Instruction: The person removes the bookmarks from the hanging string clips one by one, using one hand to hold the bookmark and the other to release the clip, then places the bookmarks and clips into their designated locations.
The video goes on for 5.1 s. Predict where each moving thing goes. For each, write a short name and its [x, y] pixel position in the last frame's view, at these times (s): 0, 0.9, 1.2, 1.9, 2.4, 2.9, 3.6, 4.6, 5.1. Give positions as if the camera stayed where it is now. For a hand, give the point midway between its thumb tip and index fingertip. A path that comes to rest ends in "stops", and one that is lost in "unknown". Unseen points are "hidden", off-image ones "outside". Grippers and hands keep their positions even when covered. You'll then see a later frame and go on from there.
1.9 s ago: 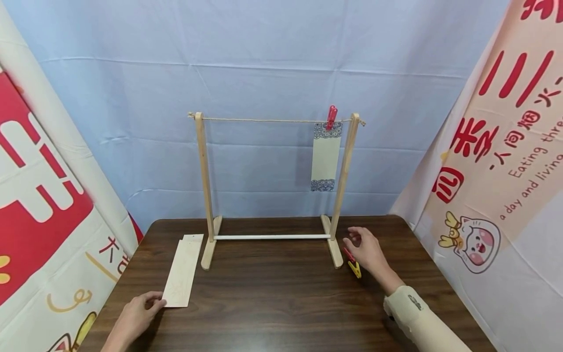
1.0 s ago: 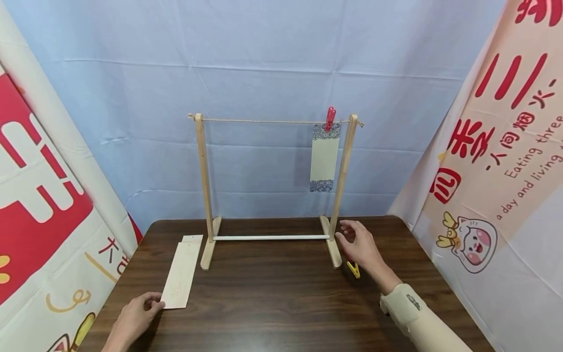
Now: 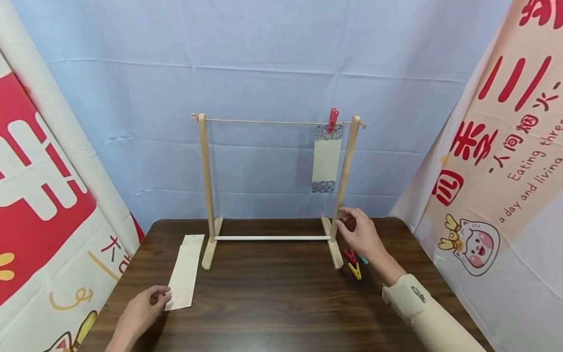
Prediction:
left hand: [178, 292] [197, 273] [204, 266] [220, 252] [234, 246] [244, 241] [259, 231] [281, 224] [291, 215]
right hand: [344, 216] [345, 203] [345, 200] [345, 188] [347, 178] [347, 168] [351, 157] [354, 139] [353, 130]

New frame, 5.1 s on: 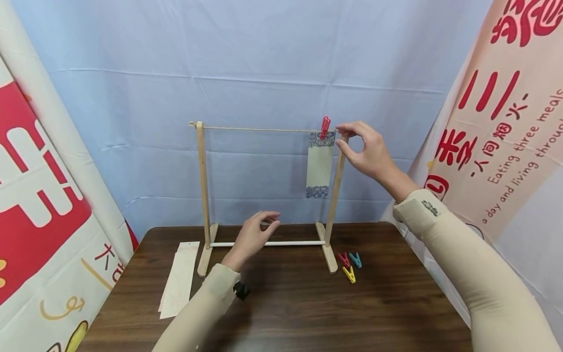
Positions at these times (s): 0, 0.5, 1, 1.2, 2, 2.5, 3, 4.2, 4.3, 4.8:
cream bookmark with blue patterned ends: [319, 165] [319, 165] [319, 165] [319, 165] [319, 165] [322, 170] [321, 170] [314, 171] stops
left hand: [287, 219] [296, 213] [305, 205] [308, 202] [317, 199] [319, 202] [317, 200] [310, 201] stops
right hand: [344, 136] [342, 126] [337, 122] [335, 121] [331, 120] [331, 122] [334, 123] stops

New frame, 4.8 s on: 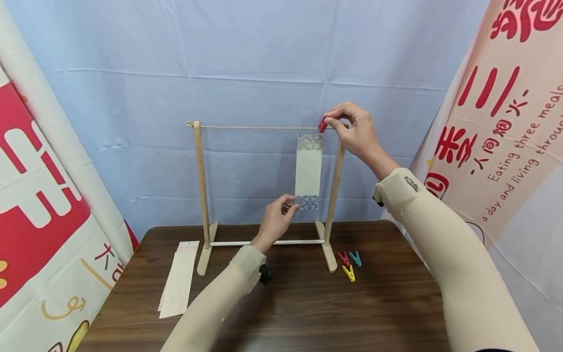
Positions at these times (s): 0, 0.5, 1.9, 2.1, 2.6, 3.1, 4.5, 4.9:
cream bookmark with blue patterned ends: [308, 172] [304, 176] [287, 186] [284, 188] [281, 189] [275, 190] [266, 203] [261, 206]
red plastic clip: [324, 124] [321, 127] [317, 149] [318, 151] [319, 157] [322, 165] [319, 185] [318, 192]
left hand: [305, 203] [301, 206] [286, 216] [285, 217] [280, 219] [276, 221] [266, 233] [262, 237]
right hand: [333, 120] [331, 123] [326, 147] [326, 149] [328, 156] [330, 163] [328, 183] [326, 191]

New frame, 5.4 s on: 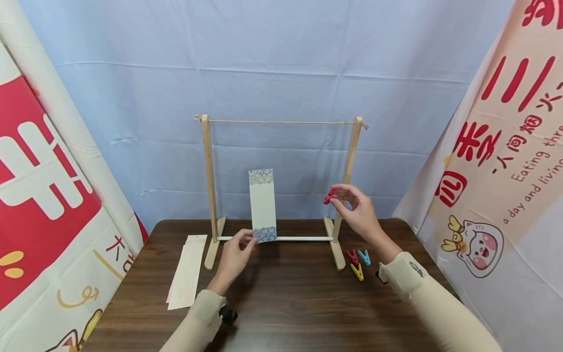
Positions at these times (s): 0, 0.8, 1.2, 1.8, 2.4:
cream bookmark with blue patterned ends: [263, 205] [253, 212] [246, 215] [238, 220] [225, 230]
red plastic clip: [330, 197] [332, 212] [335, 217] [339, 227] [346, 236]
left hand: [263, 236] [253, 243] [246, 245] [236, 251] [222, 260]
right hand: [338, 195] [341, 209] [344, 215] [348, 223] [355, 231]

